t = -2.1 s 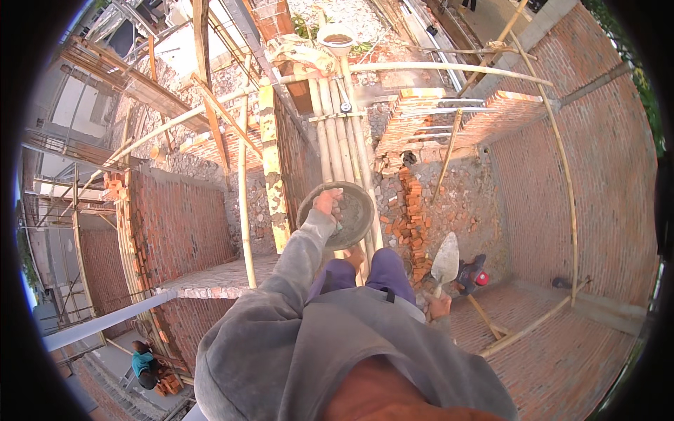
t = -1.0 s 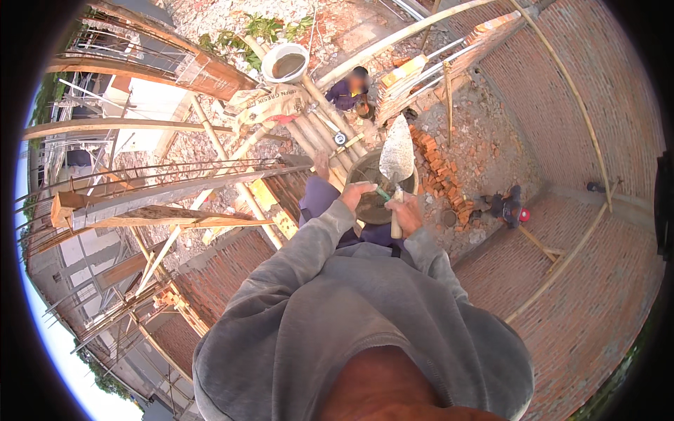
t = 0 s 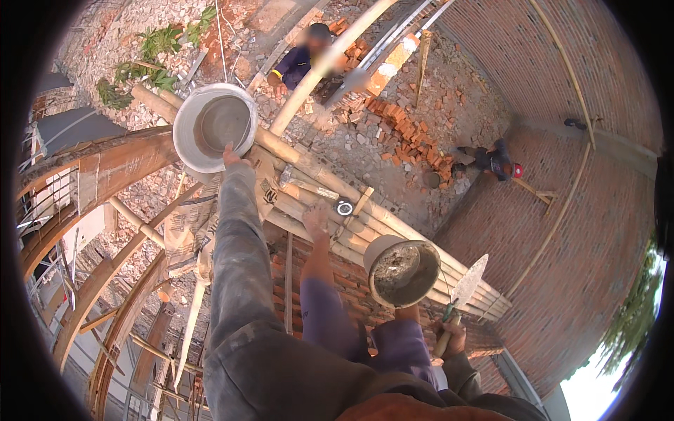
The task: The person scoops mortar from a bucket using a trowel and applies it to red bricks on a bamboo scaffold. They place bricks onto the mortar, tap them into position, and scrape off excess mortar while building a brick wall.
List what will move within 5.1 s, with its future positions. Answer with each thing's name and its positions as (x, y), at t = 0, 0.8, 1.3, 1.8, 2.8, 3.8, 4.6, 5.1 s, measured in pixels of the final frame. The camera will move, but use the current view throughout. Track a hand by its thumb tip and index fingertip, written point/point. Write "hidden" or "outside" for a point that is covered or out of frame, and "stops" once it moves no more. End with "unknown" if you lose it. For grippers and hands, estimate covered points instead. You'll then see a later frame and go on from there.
dark mortar bucket with green handle: (402, 272) (443, 283) (464, 294) (455, 300) (454, 301) (452, 299) stops
steel trowel with wooden handle: (467, 287) (478, 302) (475, 309) (459, 315) stops
white plastic water bucket: (215, 127) (355, 178) (462, 273) (457, 295) (460, 302) (465, 299) (428, 259) (404, 192)
left hand: (231, 140)/(235, 139) (310, 215)/(295, 192) (436, 279)/(432, 262) (443, 296)/(442, 282) (443, 306)/(456, 284) (442, 315)/(457, 291) (414, 259)/(408, 241) (389, 202)/(378, 193)
right hand: (445, 326)/(438, 320) (457, 324)/(454, 322) (457, 317)/(455, 316) (446, 318)/(443, 317) stops

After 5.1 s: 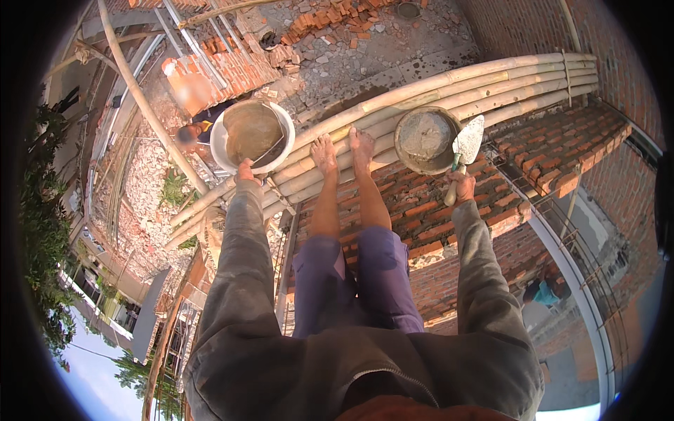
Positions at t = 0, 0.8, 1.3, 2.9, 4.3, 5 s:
dark mortar bucket with green handle: (428, 140) (425, 139) (427, 139) (424, 197) (358, 163) (481, 110)
steel trowel with wooden handle: (467, 147) (469, 150) (472, 148) (474, 178) (573, 185) (568, 168)
white plastic water bucket: (253, 136) (247, 137) (235, 122) hidden hidden hidden
left hand: (250, 159)/(248, 157) (238, 156)/(234, 160) (226, 139)/(225, 137) (253, 234)/(258, 218) (332, 129)/(348, 139) (486, 62)/(478, 77)
right hand: (451, 171)/(448, 170) (461, 177)/(458, 171) (470, 174)/(471, 169) (433, 234)/(433, 225) (556, 198)/(549, 199) (560, 168)/(554, 169)

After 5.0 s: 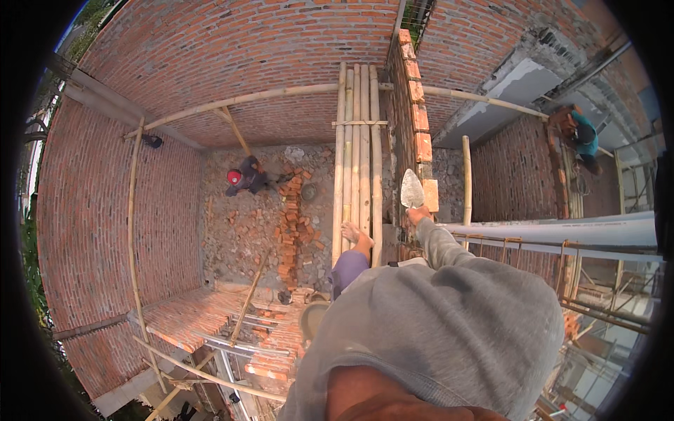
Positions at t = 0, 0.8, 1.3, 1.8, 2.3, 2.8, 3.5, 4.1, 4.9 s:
dark mortar bucket with green handle: (314, 320) (297, 180) (358, 82) (421, 24) (451, 16) (438, 17) (362, 113) (356, 131) (351, 146)
steel trowel with wooden handle: (412, 194) (451, 152) (438, 157) (443, 160) (372, 134) (303, 84) (313, 66) (338, 126) (341, 146)
left hand: (290, 315)/(299, 316) (286, 172)/(288, 181) (345, 83)/(342, 85) (412, 4)/(412, 8) (444, 6)/(451, 15) (437, 5)/(443, 18) (358, 111)/(358, 114) (353, 134)/(353, 140) (369, 162)/(367, 156)
right hand: (406, 211)/(409, 213) (438, 171)/(438, 177) (423, 168)/(423, 175) (419, 152)/(415, 160) (361, 110)/(355, 111) (313, 69)/(311, 67) (320, 48)/(318, 52) (328, 105)/(327, 113) (335, 136)/(329, 136)

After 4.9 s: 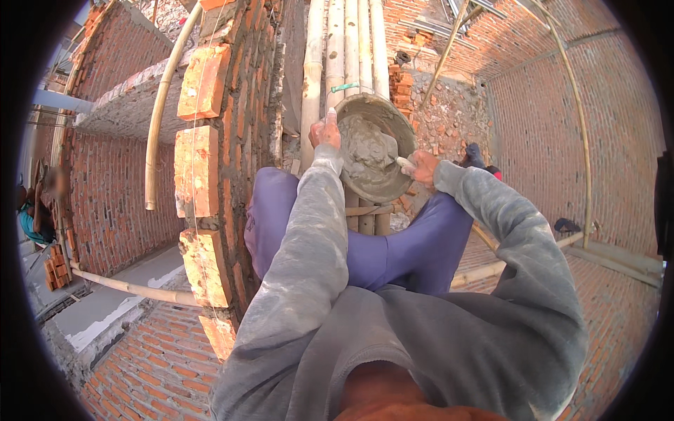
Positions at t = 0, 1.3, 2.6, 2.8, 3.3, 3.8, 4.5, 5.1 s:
steel trowel with wooden handle: (388, 154) (376, 158) (373, 161) (378, 158) (373, 115) (396, 123) (371, 164) (366, 127)
left hand: (332, 108)/(333, 131) (330, 107)/(322, 120) (313, 141)/(310, 151) (313, 140)/(310, 151) (321, 138)/(318, 149) (331, 137)/(330, 145) (320, 140)/(317, 150) (314, 140)/(315, 149)
right hand: (403, 172)/(411, 174) (392, 172)/(404, 169) (388, 174)/(397, 171) (395, 166)/(405, 161) (393, 117)/(399, 119) (420, 126)/(421, 120) (374, 167)/(381, 180) (404, 134)/(404, 129)

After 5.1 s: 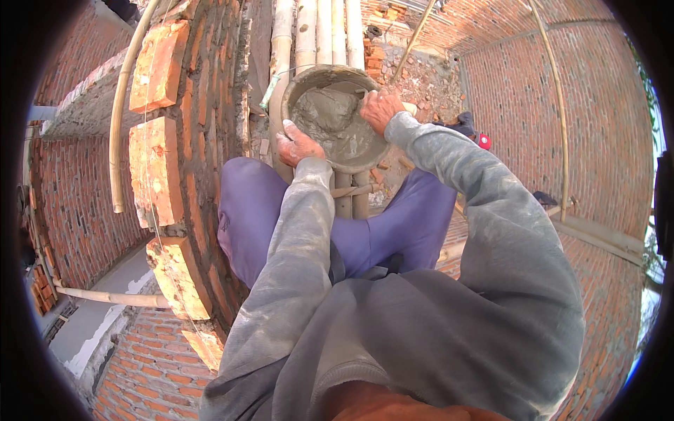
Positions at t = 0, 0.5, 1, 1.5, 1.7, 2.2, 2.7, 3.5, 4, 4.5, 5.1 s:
steel trowel with wooden handle: (341, 103) (351, 144) (356, 85) (347, 118) (353, 134) (341, 80) (372, 117) (376, 134) (341, 143) (361, 116) (347, 143)
right hand: (383, 110)/(383, 105) (369, 147)/(371, 144) (390, 113)/(390, 106) (369, 125)/(369, 122) (377, 136)/(378, 132) (364, 94)/(371, 94) (397, 107)/(394, 101) (395, 131)/(396, 125) (354, 143)/(363, 144) (396, 126)/(403, 134) (368, 144)/(372, 143)

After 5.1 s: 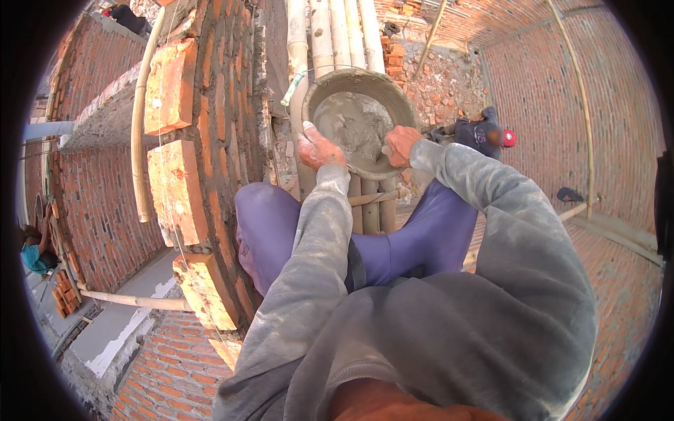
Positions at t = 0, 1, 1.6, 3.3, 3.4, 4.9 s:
steel trowel with wooden handle: (372, 148) (382, 138) (376, 144) (382, 93) (376, 95) (381, 112)
right hand: (393, 150)/(396, 148) (409, 147)/(407, 140) (399, 151)/(397, 144) (411, 112)/(411, 106) (408, 111)/(408, 104) (415, 139)/(415, 133)

